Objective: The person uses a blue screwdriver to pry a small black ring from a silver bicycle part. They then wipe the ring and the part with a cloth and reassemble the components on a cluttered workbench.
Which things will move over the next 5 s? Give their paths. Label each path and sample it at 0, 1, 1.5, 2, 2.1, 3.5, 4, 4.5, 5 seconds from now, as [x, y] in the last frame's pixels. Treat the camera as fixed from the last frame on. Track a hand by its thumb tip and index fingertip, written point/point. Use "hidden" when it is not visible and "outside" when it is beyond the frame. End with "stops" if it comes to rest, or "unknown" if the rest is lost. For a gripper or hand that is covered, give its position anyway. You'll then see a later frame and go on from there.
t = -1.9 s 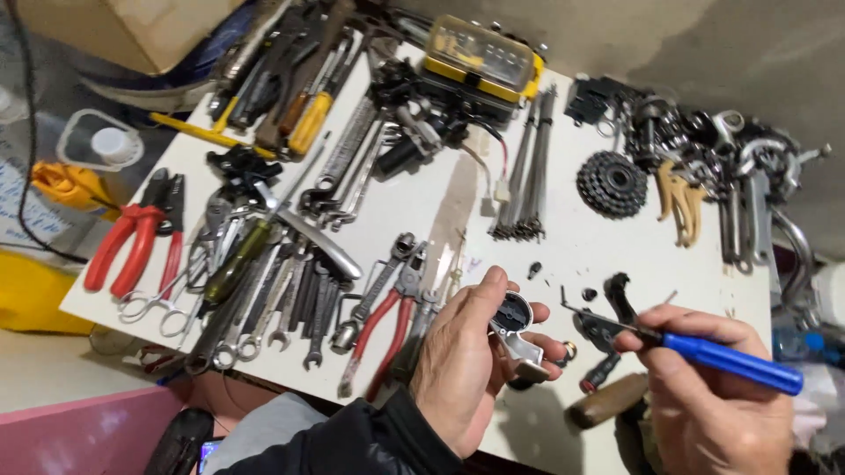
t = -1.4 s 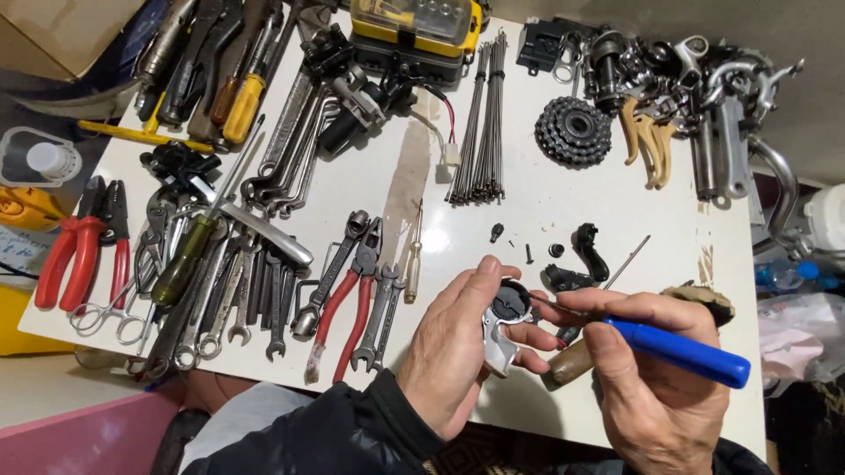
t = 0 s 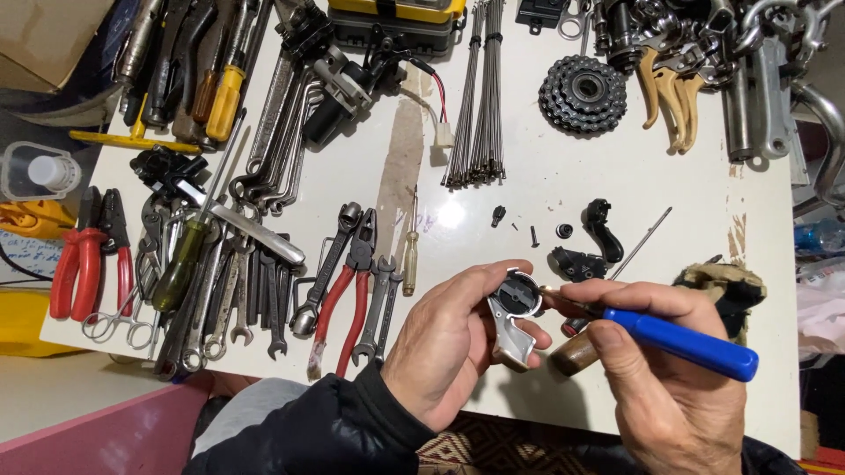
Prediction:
blue-handled screwdriver: [647, 329] [653, 328] [661, 327] [661, 323] [661, 323] [640, 332] [636, 331] [652, 328] [662, 315]
silver bicycle clamp part: [511, 323] [504, 325] [515, 328] [519, 332] [519, 333] [526, 326] [528, 330] [527, 339] [519, 354]
small black ring: [518, 293] [523, 297] [525, 294] [523, 296] [523, 296] [520, 299] [523, 302] [535, 307] [526, 314]
left hand: [496, 265]/[535, 268] [502, 267]/[536, 274] [506, 270]/[525, 267] [513, 273]/[527, 265] [512, 272]/[527, 264] [504, 271]/[527, 270] [506, 274]/[526, 275] [532, 296]/[541, 277] [526, 333]/[547, 293]
right hand: [601, 323]/[613, 301] [618, 327]/[628, 297] [624, 323]/[636, 294] [627, 319]/[637, 294] [625, 321]/[637, 296] [600, 327]/[615, 303] [592, 329]/[607, 301] [580, 315]/[587, 302] [584, 310]/[582, 302]

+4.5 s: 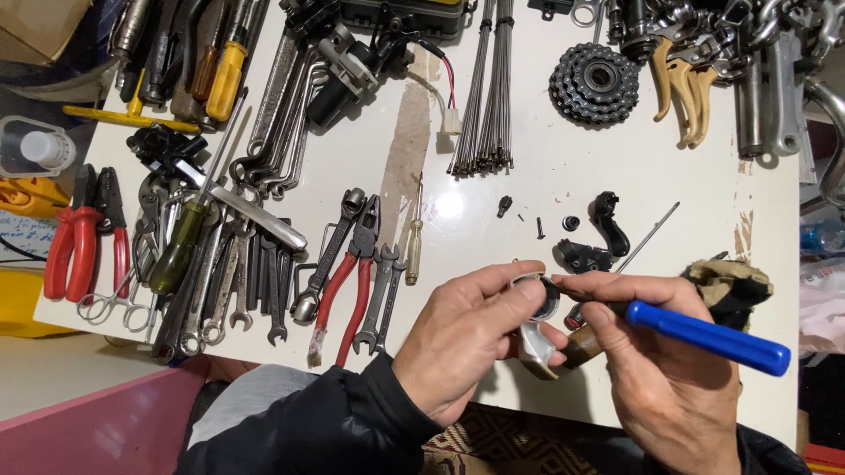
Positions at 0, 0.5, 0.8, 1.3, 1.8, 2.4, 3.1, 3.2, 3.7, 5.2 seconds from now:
blue-handled screwdriver: [663, 322] [675, 309] [682, 297] [702, 281] [628, 278] [608, 285] [593, 279] [594, 278] [588, 282] [610, 287]
silver bicycle clamp part: [533, 330] [524, 344] [524, 345] [521, 336] [530, 317] [539, 303] [539, 291] [538, 291] [531, 289] [489, 262]
small black ring: [543, 298] [532, 305] [532, 304] [530, 292] [536, 282] hidden hidden hidden [551, 291] [556, 288]
left hand: [541, 286]/[549, 267] [533, 324]/[554, 284] [536, 315]/[549, 282] [534, 304]/[545, 267] [515, 282]/[541, 257] [547, 314]/[543, 252] [545, 314]/[548, 250] [542, 314]/[544, 249] [541, 312]/[539, 249] [487, 270]/[481, 234]
right hand: [590, 307]/[597, 294] [594, 302]/[591, 294] [605, 294]/[600, 295] [635, 288]/[632, 277] [573, 298]/[571, 290] [557, 296]/[557, 279] [563, 298]/[544, 288] [564, 297]/[540, 283] [553, 296]/[528, 279] [565, 289]/[571, 295]

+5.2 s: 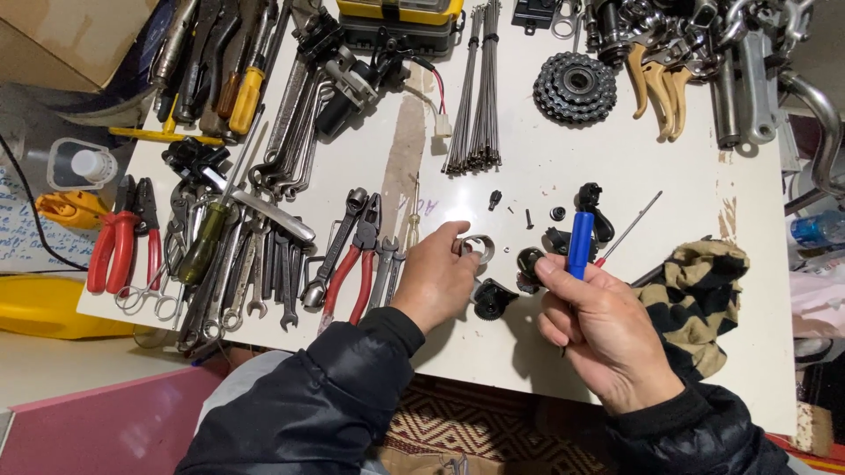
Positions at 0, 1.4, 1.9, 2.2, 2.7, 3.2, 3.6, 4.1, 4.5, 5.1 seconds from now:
blue-handled screwdriver: [578, 259] [574, 274] [557, 252] [535, 245] [512, 249] [511, 249] [565, 246] [470, 370] [481, 345] [515, 351]
silver bicycle clamp part: [475, 248] hidden hidden hidden hidden hidden [457, 300] stops
small black ring: [531, 263] [517, 272] [508, 267] [497, 260] [491, 254] [491, 256] [484, 249] [485, 240] [489, 232] [576, 283]
small toothed disc: hidden hidden hidden hidden hidden hidden [546, 247] [522, 290] [522, 290] hidden
left hand: [473, 254]/[469, 224] [515, 279]/[515, 262] [503, 271]/[504, 259] [489, 264]/[489, 253] [483, 262]/[476, 251] [479, 264]/[478, 246] [479, 253]/[480, 231] [485, 240]/[486, 222] [490, 242]/[491, 213] [572, 291]/[573, 267]
right hand: [539, 263]/[545, 268] [536, 275]/[540, 284] [525, 260]/[536, 252] [510, 260]/[521, 249] [504, 268]/[512, 261] [497, 271]/[513, 266] [543, 230]/[536, 260] [494, 350]/[478, 335] [519, 344]/[501, 336] [640, 356]/[665, 321]

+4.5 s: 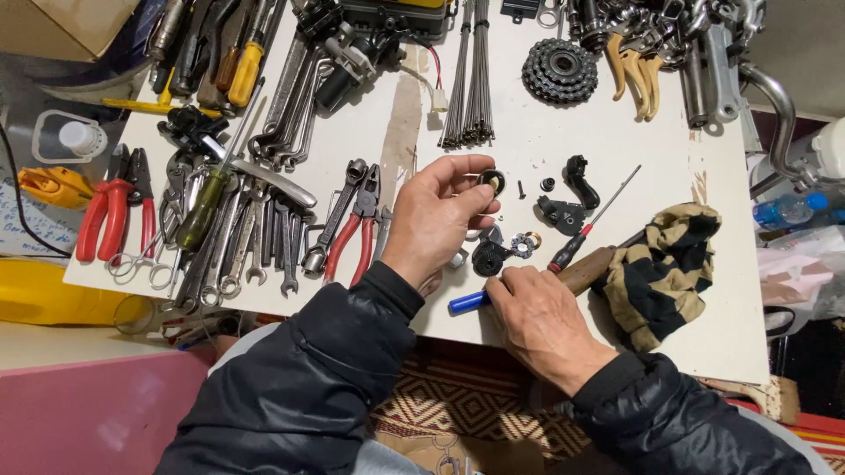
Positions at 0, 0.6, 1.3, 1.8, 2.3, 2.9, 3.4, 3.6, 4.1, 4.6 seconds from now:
blue-handled screwdriver: [481, 300] [517, 294] hidden hidden hidden hidden hidden hidden hidden hidden
small black ring: [491, 182] [573, 226] [601, 235] [622, 242] hidden hidden hidden hidden [613, 228] [627, 241]
black and tan striped cloth: [660, 273] [667, 268] [657, 291] [672, 279] [659, 281] [635, 278] [625, 277] [633, 279] [651, 266] [654, 269]
left hand: [492, 190]/[492, 166] [570, 232]/[569, 213] [618, 269]/[631, 258] [618, 257]/[621, 243] [628, 267]/[629, 254] [611, 251]/[615, 223] [614, 248]/[611, 214] [614, 249]/[610, 213] [607, 232]/[608, 214] [617, 245]/[622, 225]
right hand: [516, 302]/[498, 295] [627, 310]/[649, 276] [683, 288]/[672, 255] [703, 251]/[705, 235] [680, 248]/[687, 232] [642, 244]/[645, 231] [637, 233]/[632, 227] [643, 228]/[635, 224] [697, 230]/[692, 209] [697, 240]/[699, 207]

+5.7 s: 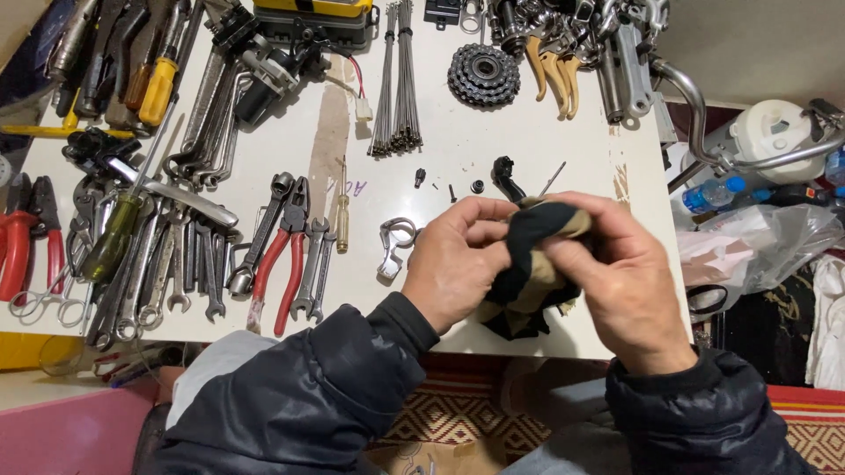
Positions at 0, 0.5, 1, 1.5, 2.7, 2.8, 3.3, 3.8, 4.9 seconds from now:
small black ring: hidden [519, 230] [528, 233] [522, 227] hidden hidden [512, 239] [516, 245] [511, 251]
black and tan striped cloth: [537, 264] [560, 258] [545, 265] [555, 264] [535, 279] [536, 278] [577, 270] [564, 295] [564, 295]
left hand: [516, 247]/[517, 217] [511, 230]/[518, 217] [521, 239]/[532, 216] [508, 230]/[524, 213] [511, 243]/[538, 218] [510, 241]/[540, 220] [498, 250]/[517, 225] [514, 250]/[514, 240] [512, 264]/[511, 246]
right hand: [551, 239]/[550, 204] [599, 223]/[602, 194] [557, 231]/[558, 207] [579, 229]/[574, 196] [543, 258]/[534, 235] [548, 256]/[540, 230] [610, 223]/[616, 205] [530, 252]/[525, 221] [519, 246]/[515, 252]

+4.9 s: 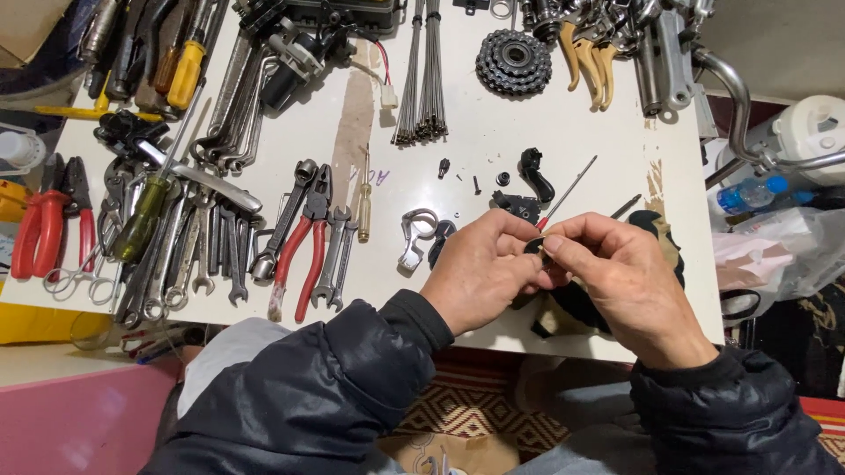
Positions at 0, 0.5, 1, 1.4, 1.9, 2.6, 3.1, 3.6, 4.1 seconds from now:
left hand: [538, 260]/[537, 241] [516, 233]/[534, 237] [530, 256]/[535, 238] [518, 250]/[536, 239] [513, 248]/[536, 238] [515, 249]/[539, 238] [518, 250]/[541, 241] [517, 250]/[542, 241] [500, 233]/[505, 216]

